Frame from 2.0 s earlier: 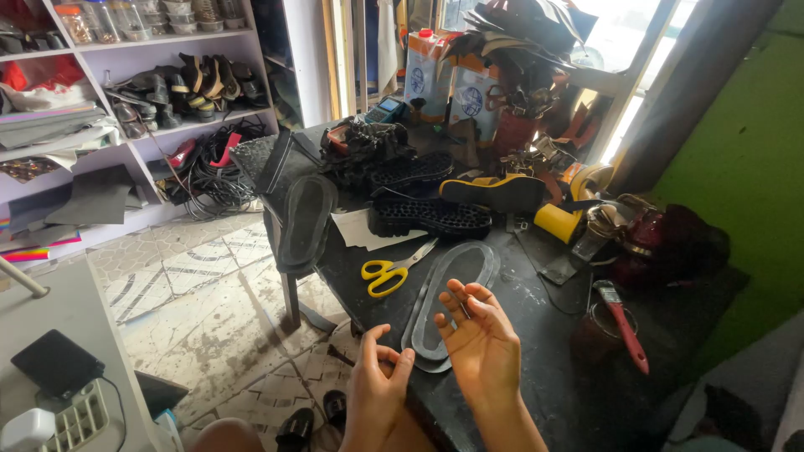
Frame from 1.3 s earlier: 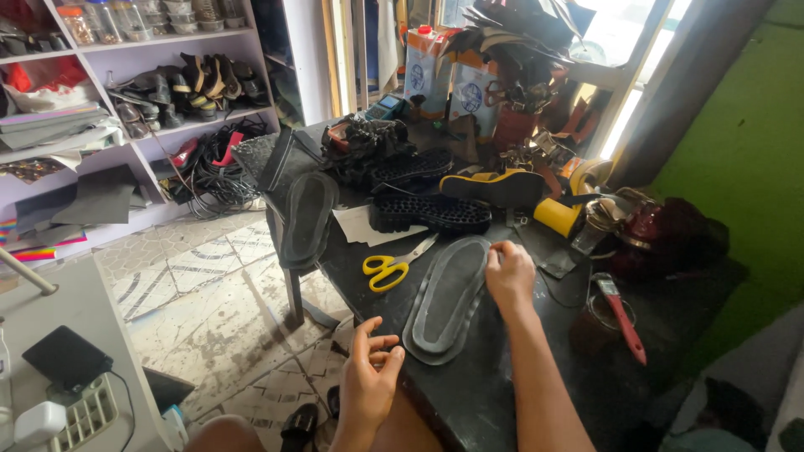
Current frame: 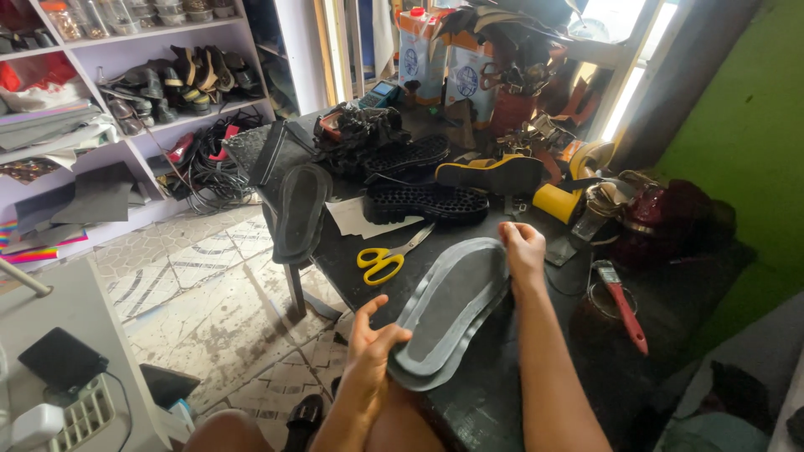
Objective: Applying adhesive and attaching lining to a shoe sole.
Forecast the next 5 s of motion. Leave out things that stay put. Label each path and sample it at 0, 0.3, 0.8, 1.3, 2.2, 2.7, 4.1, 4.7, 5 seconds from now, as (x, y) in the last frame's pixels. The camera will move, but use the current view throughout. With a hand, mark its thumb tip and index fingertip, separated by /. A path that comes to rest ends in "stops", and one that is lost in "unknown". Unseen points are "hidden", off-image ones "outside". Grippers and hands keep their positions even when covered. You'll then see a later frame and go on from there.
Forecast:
black insole with gray lining: (451, 311) (420, 329) (432, 361) (431, 362) (431, 356) (429, 354) (385, 317) (402, 322) (401, 322)
left hand: (405, 332)/(386, 299) (365, 356)/(350, 313) (350, 359)/(336, 326) (360, 341)/(366, 331) (408, 378)/(411, 356) (353, 355)/(332, 320) (375, 349)/(377, 324) (400, 356)/(394, 328) (400, 357)/(394, 336)
right hand: (508, 224)/(500, 227) (484, 240)/(479, 258) (479, 314)/(471, 307) (478, 333)/(473, 326) (476, 328)/(473, 318) (493, 328)/(487, 319) (425, 298)/(415, 295) (421, 313)/(419, 307) (417, 314)/(420, 309)

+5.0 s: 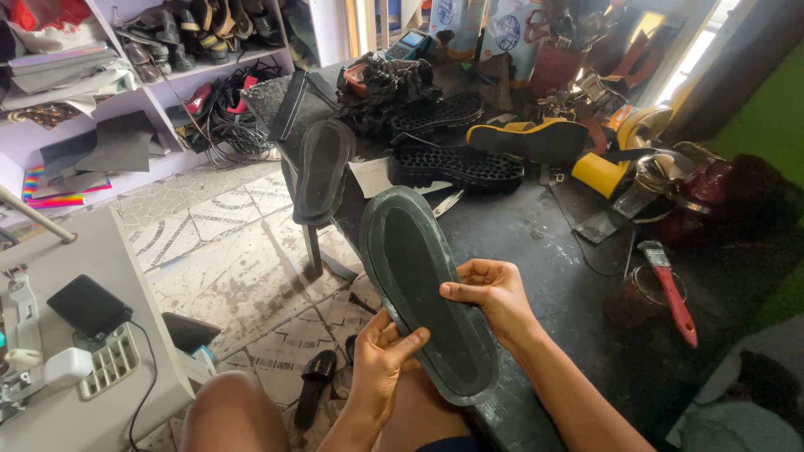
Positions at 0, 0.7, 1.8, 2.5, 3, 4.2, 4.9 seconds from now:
black insole with gray lining: (426, 295) (425, 298) (465, 346) (457, 345) (464, 354) (459, 371) (476, 363)
left hand: (425, 331)/(418, 308) (414, 337)/(424, 318) (428, 317)/(428, 313) (424, 312)/(423, 308) (460, 318)/(458, 317) (454, 335)/(451, 332) (491, 320)/(484, 322)
right hand: (444, 288)/(446, 281) (452, 281)/(447, 286) (514, 296)/(511, 304) (508, 324)/(503, 316) (507, 333)/(505, 324) (523, 326)/(520, 316) (550, 350)/(542, 337)

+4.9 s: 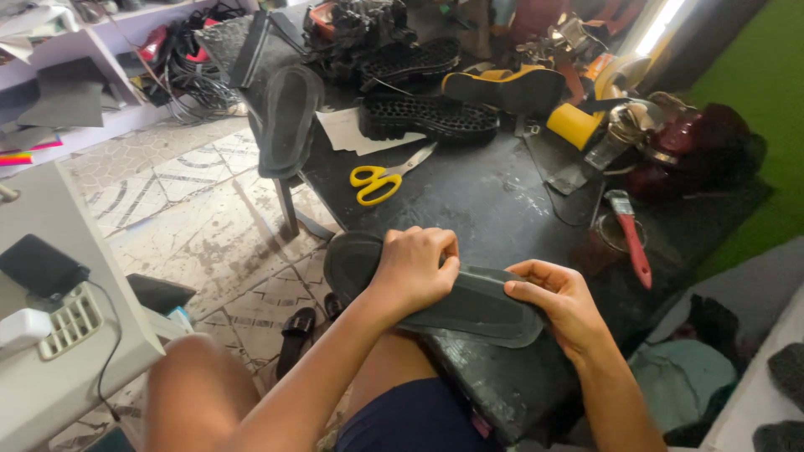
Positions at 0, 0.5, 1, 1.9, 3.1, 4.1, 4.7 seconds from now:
black insole with gray lining: (440, 301) (474, 315) (476, 321) (477, 267) (481, 324) (488, 321) (489, 320)
left hand: (454, 260)/(448, 262) (494, 273)/(489, 272) (501, 281)/(493, 277) (438, 289)/(434, 266) (471, 282)/(468, 272) (465, 276)/(468, 272) (465, 276)/(468, 270)
right hand: (509, 287)/(503, 276) (515, 295)/(512, 299) (499, 301)/(501, 305) (498, 302)/(495, 300) (496, 298)/(506, 273) (537, 334)/(546, 332) (536, 332)/(544, 327)

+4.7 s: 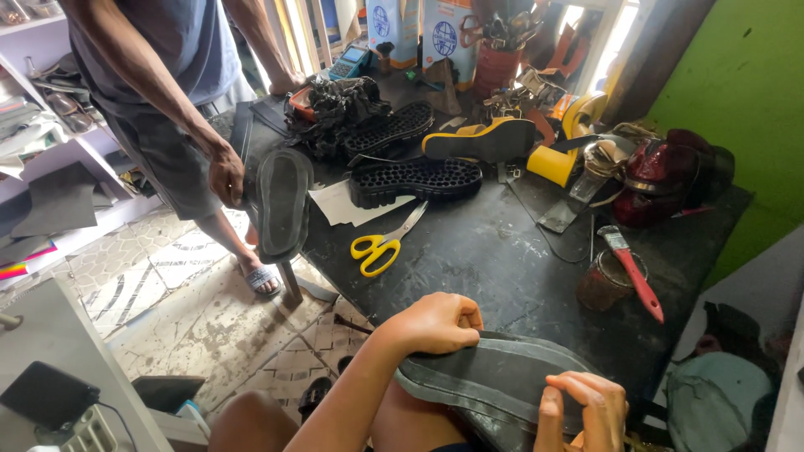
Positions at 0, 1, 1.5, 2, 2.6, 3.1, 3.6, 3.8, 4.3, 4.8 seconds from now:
black insole with gray lining: (502, 382) (501, 382) (498, 382) (487, 348) (470, 347) (473, 346) (484, 354) (483, 354) (481, 369) (485, 370)
left hand: (471, 339)/(474, 330) (474, 343)/(479, 332) (473, 343)/(478, 334) (449, 322)/(452, 312) (452, 315)/(454, 302) (450, 315)/(453, 303) (449, 324)/(454, 312) (454, 333)/(455, 318) (467, 341)/(470, 327) (465, 338)/(474, 319)
right hand: (550, 389)/(556, 383) (520, 361)/(516, 316) (520, 362)/(509, 318) (555, 313)/(561, 288) (480, 330)/(483, 321) (479, 329)/(479, 300) (510, 335)/(507, 323) (506, 337)/(506, 325) (495, 350)/(495, 337) (491, 346)/(490, 330)

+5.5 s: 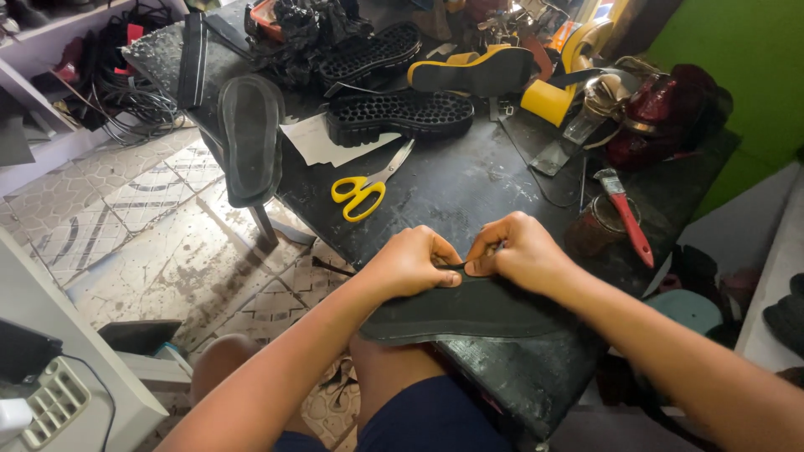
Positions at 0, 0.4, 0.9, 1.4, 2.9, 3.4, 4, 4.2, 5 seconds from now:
black insole with gray lining: (470, 309) (468, 307) (461, 317) stops
left hand: (456, 282)/(454, 264) (459, 280)/(461, 261) (462, 286)/(465, 274) (460, 292)/(463, 290) (443, 278)/(443, 278) (434, 294)/(444, 279) (440, 298)/(448, 287) (440, 302)/(448, 294) (430, 286)/(432, 284)
right hand: (473, 270)/(470, 263) (470, 270)/(472, 260) (477, 328)/(472, 277) (473, 348)/(475, 287) (469, 348)/(468, 276) (469, 343)/(461, 280) (468, 337)/(461, 286) (470, 342)/(454, 283) (470, 345)/(471, 259)

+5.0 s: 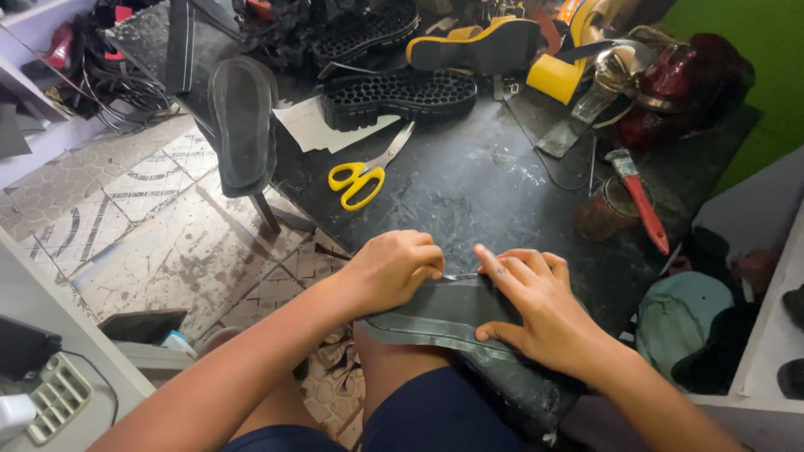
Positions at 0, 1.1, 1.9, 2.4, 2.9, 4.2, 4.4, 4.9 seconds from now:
left hand: (434, 275)/(436, 272) (434, 276)/(435, 264) (421, 286)/(437, 270) (412, 291)/(431, 277) (407, 274)/(413, 272) (407, 297)/(426, 274) stops
right hand: (476, 337)/(477, 247) (474, 338)/(451, 264) (469, 329)/(450, 272) (470, 334)/(436, 272) (472, 339)/(451, 260) (441, 322)/(433, 281) (443, 320)/(442, 279) (449, 310)/(447, 271)

